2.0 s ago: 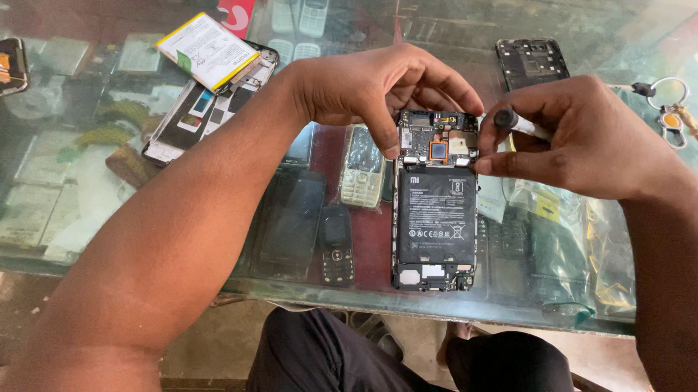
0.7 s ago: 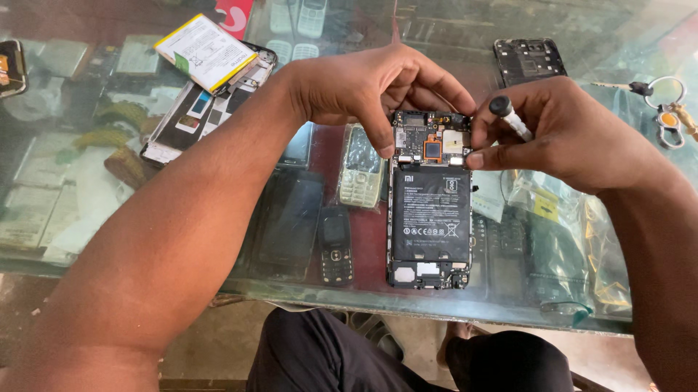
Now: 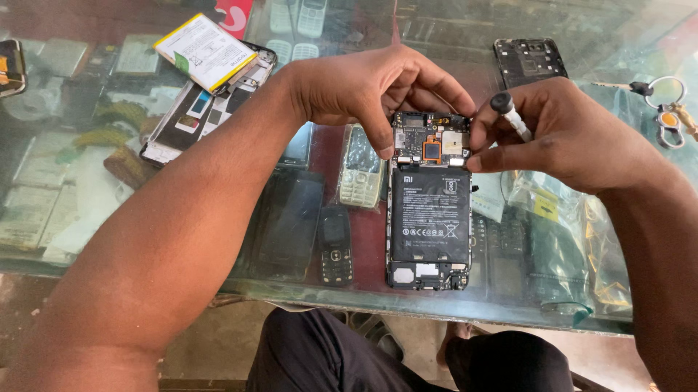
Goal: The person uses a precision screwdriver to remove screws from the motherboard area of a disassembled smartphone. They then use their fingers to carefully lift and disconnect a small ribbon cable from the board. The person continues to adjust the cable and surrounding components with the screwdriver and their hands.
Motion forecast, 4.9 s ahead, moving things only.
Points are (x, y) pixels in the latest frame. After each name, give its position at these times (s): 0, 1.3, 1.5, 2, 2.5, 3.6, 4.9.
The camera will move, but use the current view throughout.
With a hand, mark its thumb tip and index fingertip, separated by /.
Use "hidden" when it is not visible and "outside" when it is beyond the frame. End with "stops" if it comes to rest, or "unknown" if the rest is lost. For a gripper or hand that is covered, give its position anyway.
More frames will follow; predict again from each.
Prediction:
white precision screwdriver with black cap: (518, 124) (514, 123) (512, 122) (511, 121) (517, 99) (508, 79) (513, 85)
left hand: (384, 158)/(468, 109) (385, 160)/(467, 115) (387, 161)/(464, 114) (383, 160)/(465, 114) (382, 161)/(464, 121) (376, 167)/(451, 121) (379, 171)/(438, 116)
right hand: (473, 169)/(475, 152) (473, 169)/(474, 155) (471, 170)/(473, 156) (475, 168)/(478, 153) (506, 95)/(492, 131) (521, 69)/outside (509, 71)/(555, 9)

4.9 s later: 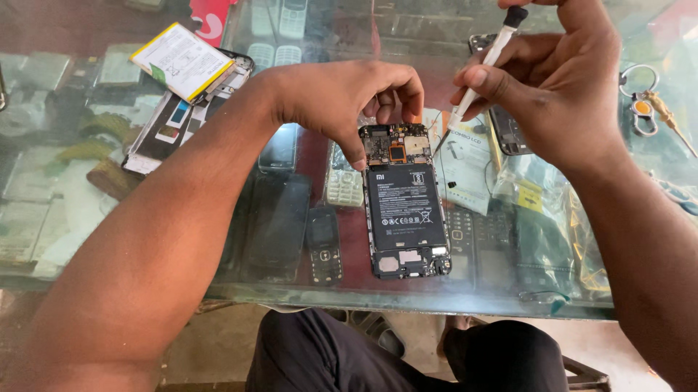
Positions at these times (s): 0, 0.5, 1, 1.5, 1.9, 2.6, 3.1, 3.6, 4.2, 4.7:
white precision screwdriver with black cap: (478, 81) (476, 83) (474, 87) (473, 93) (476, 92) (473, 93) (468, 97) (466, 101) (460, 110) (455, 109)
right hand: (473, 67)/(511, 6) (473, 74)/(511, 10) (469, 78)/(502, 12) (471, 82)/(498, 19) (475, 79)/(504, 13) (467, 84)/(498, 22) (464, 86)/(492, 26) (454, 107)/(488, 25) (450, 117)/(486, 41) (456, 115)/(496, 52)

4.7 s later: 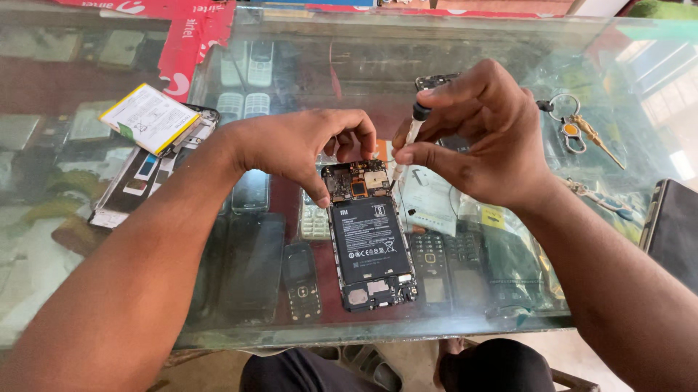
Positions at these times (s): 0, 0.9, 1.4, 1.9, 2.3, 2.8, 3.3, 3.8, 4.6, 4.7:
right hand: (409, 152)/(435, 100) (396, 169)/(397, 104) (403, 162)/(397, 104) (408, 158)/(407, 101) (401, 152)/(393, 95) (412, 155)/(399, 96) (414, 155)/(402, 105) (411, 151)/(410, 120) (417, 147)/(408, 115) (420, 144)/(408, 110)

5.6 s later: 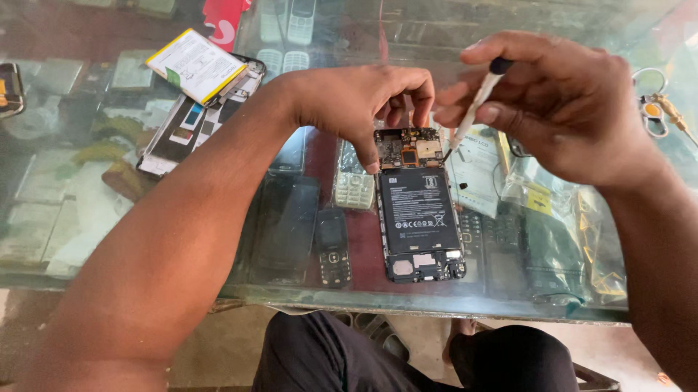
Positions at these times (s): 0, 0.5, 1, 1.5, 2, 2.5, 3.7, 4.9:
white precision screwdriver with black cap: (471, 113) (476, 112) (479, 107) (477, 109) (482, 111) (474, 116) (478, 107) (484, 102)
right hand: (481, 106)/(473, 52) (472, 109)/(479, 57) (471, 109)/(488, 52) (496, 83)/(482, 56) (488, 107)/(499, 41) (481, 95)/(476, 68) (474, 94)/(494, 60) (487, 83)/(487, 34)

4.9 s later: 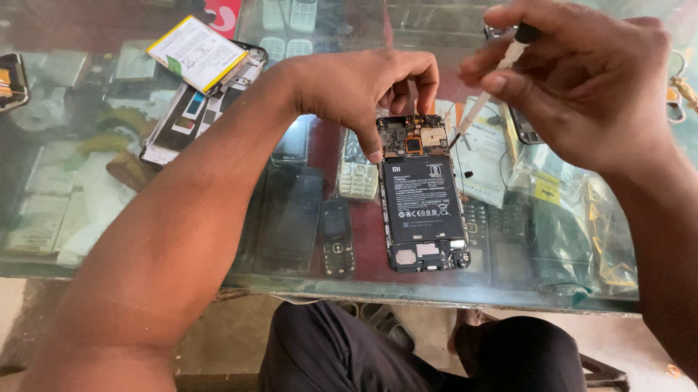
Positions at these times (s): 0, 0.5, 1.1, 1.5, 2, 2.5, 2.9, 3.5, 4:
white precision screwdriver with black cap: (489, 89) (487, 93) (489, 104) (482, 99) (490, 97) (482, 99) (486, 95) (482, 91) (481, 97)
right hand: (492, 69)/(492, 17) (507, 73)/(493, 32) (491, 89)/(495, 59) (494, 85)/(476, 38) (501, 74)/(498, 52) (487, 83)/(481, 41) (494, 78)/(492, 56) (483, 70)/(482, 34) (494, 76)/(484, 29)

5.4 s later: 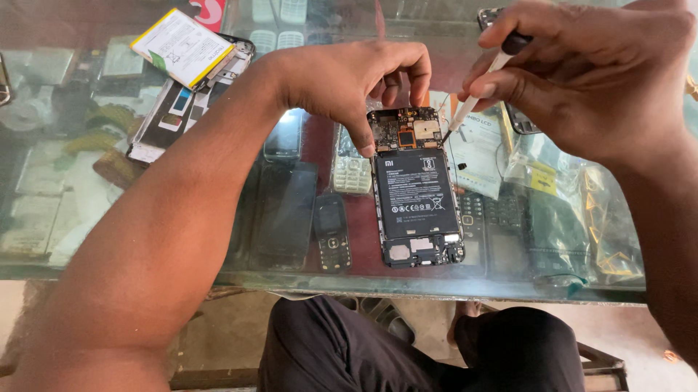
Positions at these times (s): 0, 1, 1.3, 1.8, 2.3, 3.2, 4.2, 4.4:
white precision screwdriver with black cap: (479, 93) (475, 88) (479, 87) (526, 60) (505, 152) stops
tiny black phone component: (461, 166) (461, 166) (461, 166) (461, 166) (461, 166) (466, 137) (461, 119) (449, 113)
right hand: (479, 72)/(489, 33) (470, 91)/(477, 34) (459, 97)/(493, 37) (512, 46)/(530, 14) (478, 113)/(471, 96) (472, 141)/(481, 133) (474, 121)/(471, 108) (461, 121)/(466, 105)

